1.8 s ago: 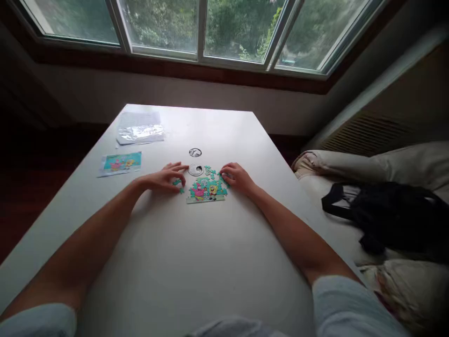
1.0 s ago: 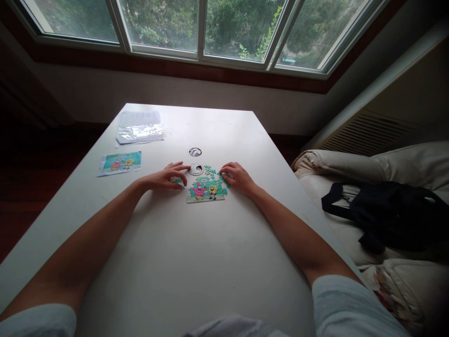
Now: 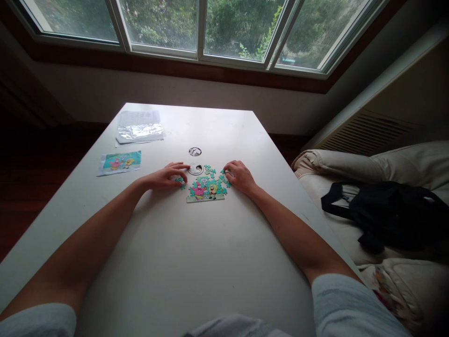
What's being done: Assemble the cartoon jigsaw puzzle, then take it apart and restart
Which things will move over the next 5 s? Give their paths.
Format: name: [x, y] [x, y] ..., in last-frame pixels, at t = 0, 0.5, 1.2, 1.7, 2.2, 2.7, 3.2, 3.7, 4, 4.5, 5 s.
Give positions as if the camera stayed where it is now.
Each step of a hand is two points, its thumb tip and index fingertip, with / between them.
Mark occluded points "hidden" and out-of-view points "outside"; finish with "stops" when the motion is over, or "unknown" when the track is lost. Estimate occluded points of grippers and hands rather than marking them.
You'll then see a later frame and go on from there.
left hand: [184, 185]/[186, 184] [184, 185]/[186, 184] [187, 183]/[189, 181] [192, 181]/[193, 180] [197, 192]/[201, 181] [195, 190]/[200, 182] [194, 190]/[199, 182] [194, 190]/[199, 182] [194, 190]/[199, 182] [192, 179]/[198, 174] [178, 171]/[184, 173]
right hand: [227, 173]/[223, 172] [224, 173]/[224, 172] [223, 173]/[222, 172] [223, 173]/[221, 172] [230, 172]/[226, 171] [233, 170]/[228, 170] [236, 171]/[232, 171] [234, 175]/[231, 175] stops

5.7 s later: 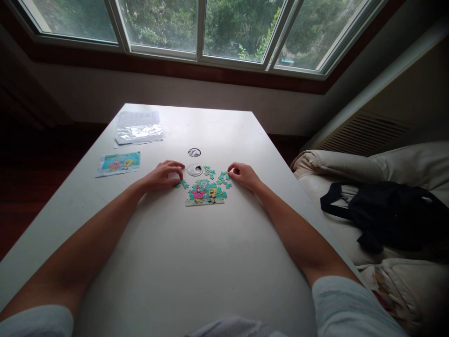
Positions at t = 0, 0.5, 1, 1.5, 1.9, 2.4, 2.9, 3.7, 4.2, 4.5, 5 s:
right hand: [230, 174]/[229, 173] [230, 174]/[229, 173] [229, 174]/[229, 173] [230, 174]/[229, 173] [230, 174]/[229, 172] [230, 174]/[228, 173] [230, 174]/[229, 173] [228, 175]/[225, 174] [223, 180]/[220, 178] [221, 179]/[218, 176] [223, 179]/[222, 178]

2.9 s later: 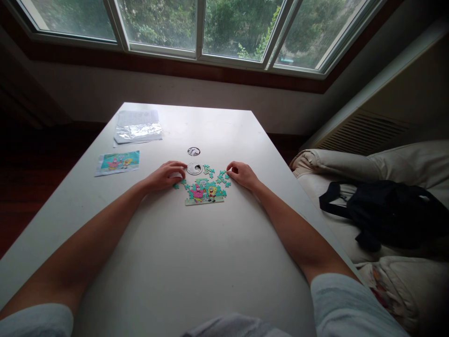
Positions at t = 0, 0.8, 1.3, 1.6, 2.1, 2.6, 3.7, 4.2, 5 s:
right hand: [229, 173]/[228, 172] [228, 174]/[224, 172] [222, 179]/[220, 176] [221, 178]/[218, 175] [223, 178]/[221, 176] [223, 177]/[224, 176] [224, 175]/[221, 173] [224, 175]/[223, 173] [224, 173]/[220, 170]

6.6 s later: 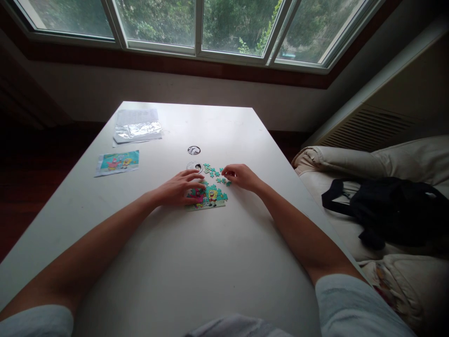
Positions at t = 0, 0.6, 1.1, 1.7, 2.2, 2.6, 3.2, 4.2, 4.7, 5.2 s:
small teal jigsaw piece: hidden hidden hidden [219, 176] [219, 177] [219, 177] [206, 180] [186, 191] stops
left hand: [199, 201]/[206, 190] [199, 200]/[206, 190] [199, 200]/[207, 190] [199, 200]/[207, 190] [201, 201]/[208, 191] [201, 200]/[209, 191] [203, 181]/[202, 183] [185, 193]/[184, 196] [187, 195]/[188, 197] [187, 195]/[187, 198]
right hand: [227, 176]/[223, 177] [231, 183]/[226, 183] [223, 178]/[221, 175] [220, 176]/[215, 175] [218, 177]/[214, 174] [219, 179]/[219, 177] [208, 183]/[209, 173] [206, 197]/[203, 195] stops

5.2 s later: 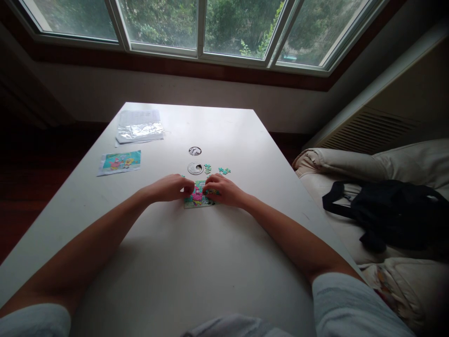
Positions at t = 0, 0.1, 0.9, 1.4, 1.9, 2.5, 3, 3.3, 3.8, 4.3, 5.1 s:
left hand: [188, 195]/[188, 198] [188, 195]/[188, 198] [189, 198]/[184, 198] [188, 190]/[189, 190] [192, 188]/[192, 188] [191, 187]/[190, 187] [190, 189]/[190, 191] [191, 189]/[189, 190] [198, 198]/[204, 191] [200, 198]/[208, 190] [199, 195]/[204, 190]
right hand: [208, 195]/[204, 194] [208, 195]/[204, 194] [208, 195]/[203, 193] [207, 188]/[205, 187] [208, 187]/[206, 186] [209, 187]/[207, 186] [212, 184]/[209, 183] [224, 172]/[221, 171] [221, 176]/[217, 172] [222, 178]/[220, 173] [231, 169]/[223, 167]

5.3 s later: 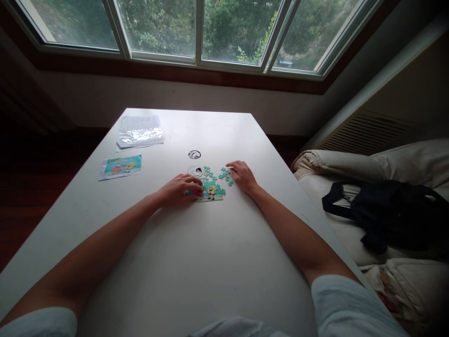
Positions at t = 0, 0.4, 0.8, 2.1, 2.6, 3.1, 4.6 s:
left hand: [198, 197]/[204, 193] [188, 179]/[192, 181] [180, 178]/[184, 177] [186, 185]/[190, 183] [188, 185]/[192, 184] [187, 186]/[191, 185] [194, 192]/[198, 187]
right hand: [232, 170]/[225, 167] [227, 173]/[223, 170] [216, 184]/[214, 177] [221, 178]/[217, 176] [221, 178]/[217, 175] [222, 176]/[218, 175] [221, 176]/[221, 175]

